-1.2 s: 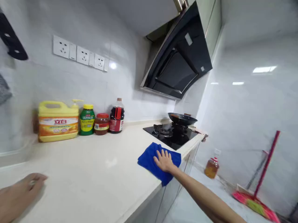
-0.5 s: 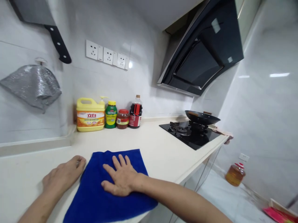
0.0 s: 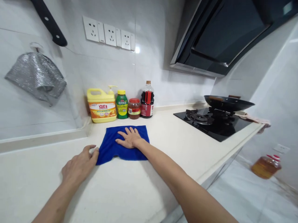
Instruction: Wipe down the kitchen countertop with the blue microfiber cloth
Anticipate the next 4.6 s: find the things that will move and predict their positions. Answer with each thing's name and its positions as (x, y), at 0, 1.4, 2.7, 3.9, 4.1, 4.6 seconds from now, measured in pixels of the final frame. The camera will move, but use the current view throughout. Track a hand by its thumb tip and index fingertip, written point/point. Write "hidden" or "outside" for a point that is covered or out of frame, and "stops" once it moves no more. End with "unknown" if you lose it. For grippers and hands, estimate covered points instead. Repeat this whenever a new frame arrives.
blue microfiber cloth: (124, 144) (196, 140) (105, 174) (153, 139) (156, 144) (160, 171)
right hand: (115, 140)/(119, 132) (190, 135)/(193, 131) (85, 174)/(91, 155) (145, 134)/(149, 128) (150, 139)/(153, 131) (159, 163)/(153, 151)

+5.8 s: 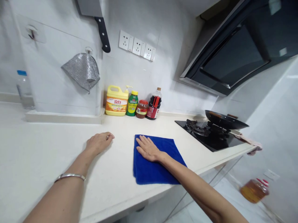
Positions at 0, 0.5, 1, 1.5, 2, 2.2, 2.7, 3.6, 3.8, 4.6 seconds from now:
blue microfiber cloth: (157, 160) (156, 167) (157, 147) (176, 138) (195, 148) (198, 153) (183, 166) (121, 149) (125, 139) (166, 134)
left hand: (111, 137)/(113, 138) (111, 136)/(113, 138) (111, 136)/(111, 137) (110, 135)/(110, 137) (111, 135)/(111, 136) (111, 136)/(112, 137) (111, 137)/(113, 137) (106, 132)/(106, 133) (108, 133)/(109, 134) (109, 136)/(110, 137)
right hand: (136, 148)/(136, 140) (144, 162)/(142, 147) (147, 142)/(145, 134) (167, 133)/(167, 129) (186, 141)/(186, 137) (188, 147)/(188, 141) (174, 164)/(174, 152) (106, 145)/(107, 135) (112, 135)/(114, 129) (158, 129)/(159, 126)

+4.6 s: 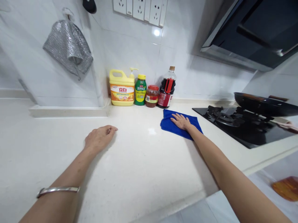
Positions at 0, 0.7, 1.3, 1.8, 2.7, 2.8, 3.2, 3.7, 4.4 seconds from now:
blue microfiber cloth: (181, 124) (202, 142) (185, 169) (136, 185) (139, 129) (143, 127) (164, 124) (186, 132) (187, 165)
left hand: (112, 130)/(115, 130) (112, 130)/(116, 130) (113, 130)/(117, 131) (114, 130)/(117, 130) (106, 127)/(110, 126) (107, 127)/(111, 127) (111, 129)/(113, 130) stops
right hand: (171, 118)/(172, 115) (190, 133)/(192, 127) (171, 165)/(171, 147) (116, 177)/(121, 150) (127, 124)/(130, 117) (131, 123)/(133, 116) (154, 119)/(155, 114) (175, 126)/(176, 121) (172, 160)/(171, 144)

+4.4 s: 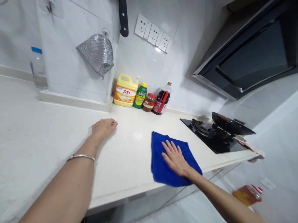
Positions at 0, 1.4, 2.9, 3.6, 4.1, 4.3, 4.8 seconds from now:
blue microfiber cloth: (173, 159) (124, 136) (174, 142) (140, 161) (140, 161) (139, 161) (139, 158)
left hand: (115, 123)/(115, 124) (105, 117)/(107, 116) (120, 122)/(121, 123) (145, 139)/(146, 135) (136, 138)/(136, 132) (137, 137)/(134, 130) (137, 137)/(136, 129)
right hand: (162, 154)/(162, 143) (110, 130)/(111, 121) (165, 134)/(168, 130) (127, 152)/(133, 136) (147, 154)/(144, 143) (157, 148)/(152, 140) (154, 142)/(149, 135)

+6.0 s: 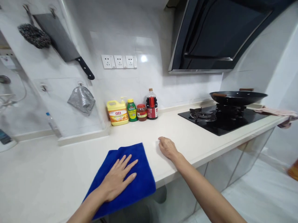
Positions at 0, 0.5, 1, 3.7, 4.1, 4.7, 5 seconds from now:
blue microfiber cloth: (122, 180) (91, 167) (84, 157) hidden hidden (96, 179) (118, 177)
left hand: (136, 176)/(138, 161) (107, 159)/(106, 151) (99, 146)/(93, 144) unknown
right hand: (162, 143)/(159, 140) (182, 162)/(176, 156) (185, 166)/(177, 161) unknown

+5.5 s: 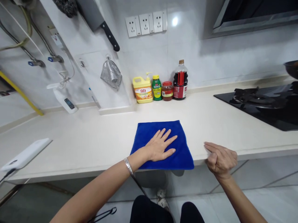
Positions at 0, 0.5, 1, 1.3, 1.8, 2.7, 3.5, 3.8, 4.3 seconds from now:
blue microfiber cloth: (162, 146) (147, 149) (109, 147) (97, 144) (120, 144) (175, 141) (183, 137) (183, 137) (224, 133)
left hand: (176, 151)/(177, 137) (157, 157)/(163, 144) (117, 146)/(123, 136) (109, 139)/(112, 131) (135, 142)/(137, 132) (196, 142)/(191, 129) (154, 116)/(155, 116) (145, 118)/(147, 117) unknown
right hand: (213, 153)/(206, 147) (215, 154)/(206, 148) (214, 155)/(205, 148) (212, 155)/(204, 147) (212, 154)/(204, 147) (218, 155)/(214, 141) (181, 131)/(180, 122) (173, 134)/(174, 124) (214, 130)/(210, 121)

